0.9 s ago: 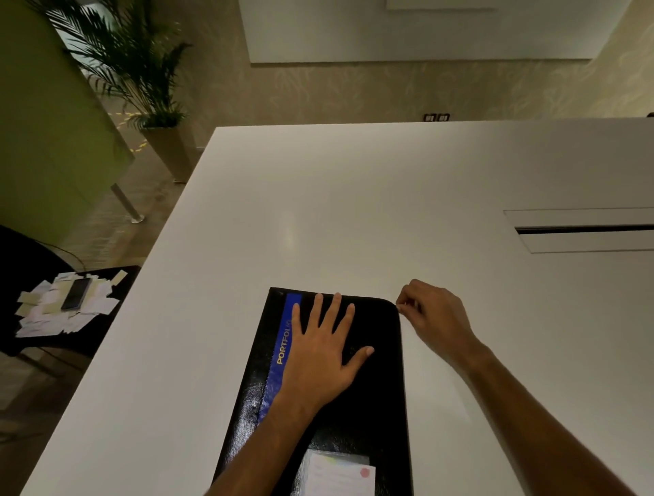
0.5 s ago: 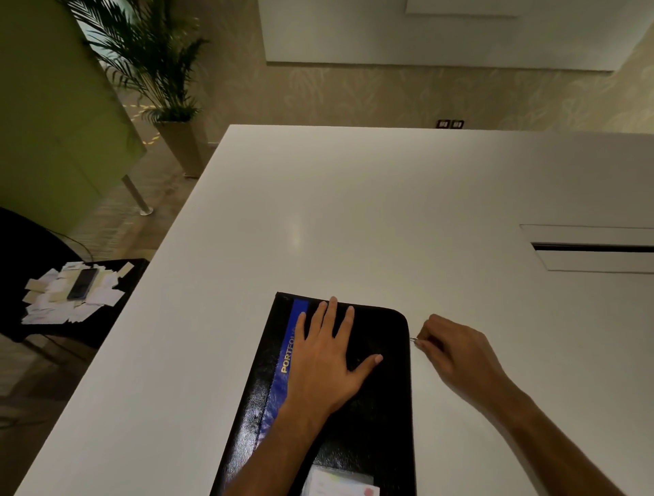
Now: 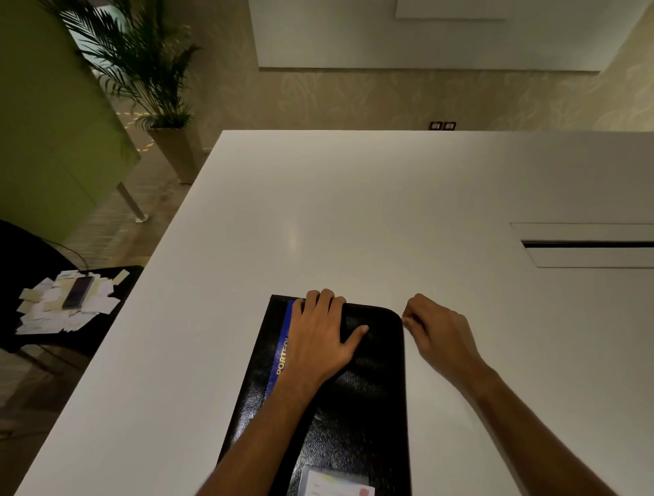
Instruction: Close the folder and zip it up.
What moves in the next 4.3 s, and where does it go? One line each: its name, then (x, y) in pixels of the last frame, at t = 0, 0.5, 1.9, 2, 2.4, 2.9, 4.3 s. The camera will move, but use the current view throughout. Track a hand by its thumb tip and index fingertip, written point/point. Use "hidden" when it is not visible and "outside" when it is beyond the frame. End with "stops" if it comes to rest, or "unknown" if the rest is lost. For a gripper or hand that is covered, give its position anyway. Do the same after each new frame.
black zip portfolio folder with blue stripe: (324, 411) (324, 409) (325, 404) (326, 402) (330, 400) (329, 407) (248, 371)
left hand: (362, 323)/(339, 311) (351, 314)/(340, 308) (287, 299)/(277, 295) (285, 299)/(275, 296) (285, 301)/(272, 298) (264, 373)/(234, 404) (191, 341)/(168, 360)
right hand: (408, 317)/(413, 323) (355, 296)/(359, 296) (290, 286)/(290, 290) (290, 287)/(290, 291) (294, 287)/(297, 283) (393, 394)/(424, 432) (311, 355)/(334, 371)

